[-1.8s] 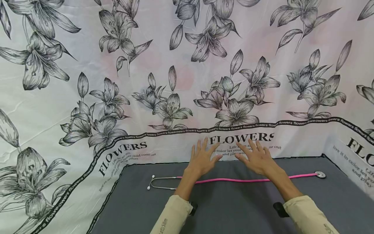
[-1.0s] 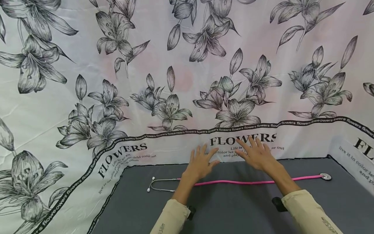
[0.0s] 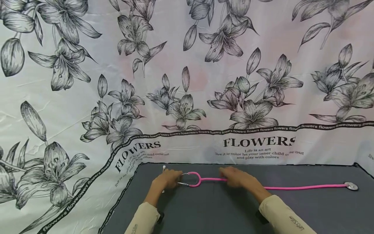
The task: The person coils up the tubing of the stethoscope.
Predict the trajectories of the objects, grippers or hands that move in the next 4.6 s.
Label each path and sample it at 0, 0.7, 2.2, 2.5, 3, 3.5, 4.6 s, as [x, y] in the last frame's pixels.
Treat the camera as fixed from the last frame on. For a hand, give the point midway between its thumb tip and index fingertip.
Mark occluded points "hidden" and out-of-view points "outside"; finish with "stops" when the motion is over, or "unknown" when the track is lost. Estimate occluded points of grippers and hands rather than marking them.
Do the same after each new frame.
pink stethoscope: [225, 180] [247, 133] [245, 142] [244, 149] [240, 150] [238, 148] [252, 154]
left hand: [183, 179] [220, 142] [235, 145] [243, 150] [240, 148] [238, 148] [244, 153]
right hand: [228, 178] [259, 135] [251, 154] [245, 152] [241, 151] [239, 151] [253, 147]

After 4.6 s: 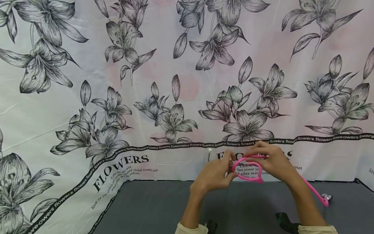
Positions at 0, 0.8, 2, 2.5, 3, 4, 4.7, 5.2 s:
pink stethoscope: [247, 167] [240, 160] [224, 152] [229, 158] [236, 162] [240, 165] [242, 164] [237, 153]
left hand: [238, 166] [232, 156] [220, 150] [227, 158] [232, 162] [237, 165] [239, 161] [234, 149]
right hand: [248, 159] [237, 162] [229, 170] [237, 158] [241, 155] [242, 154] [247, 150] [242, 151]

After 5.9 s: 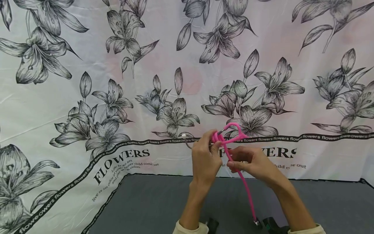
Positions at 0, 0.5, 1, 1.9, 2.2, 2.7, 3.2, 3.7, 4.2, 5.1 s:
pink stethoscope: [224, 141] [222, 144] [230, 149] [241, 160] [242, 161] [245, 161] [244, 158] [239, 146] [232, 143] [225, 143]
left hand: [221, 136] [220, 138] [229, 150] [236, 162] [240, 164] [245, 163] [244, 156] [236, 144] [229, 140] [224, 140]
right hand: [230, 159] [230, 162] [240, 153] [248, 149] [250, 146] [256, 148] [254, 147] [246, 148] [238, 154] [236, 167]

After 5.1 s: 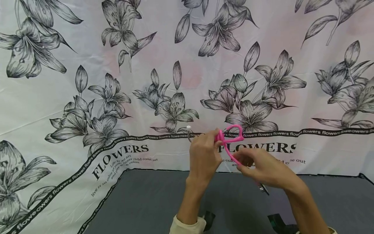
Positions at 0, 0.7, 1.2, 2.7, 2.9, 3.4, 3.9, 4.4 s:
pink stethoscope: [224, 139] [234, 157] [237, 162] [226, 137] [228, 138] [234, 143] [234, 143] [238, 143]
left hand: [223, 136] [232, 155] [235, 164] [224, 137] [228, 139] [233, 144] stops
right hand: [235, 163] [245, 150] [247, 147] [241, 148] [242, 151] [247, 141] [248, 139] [254, 135]

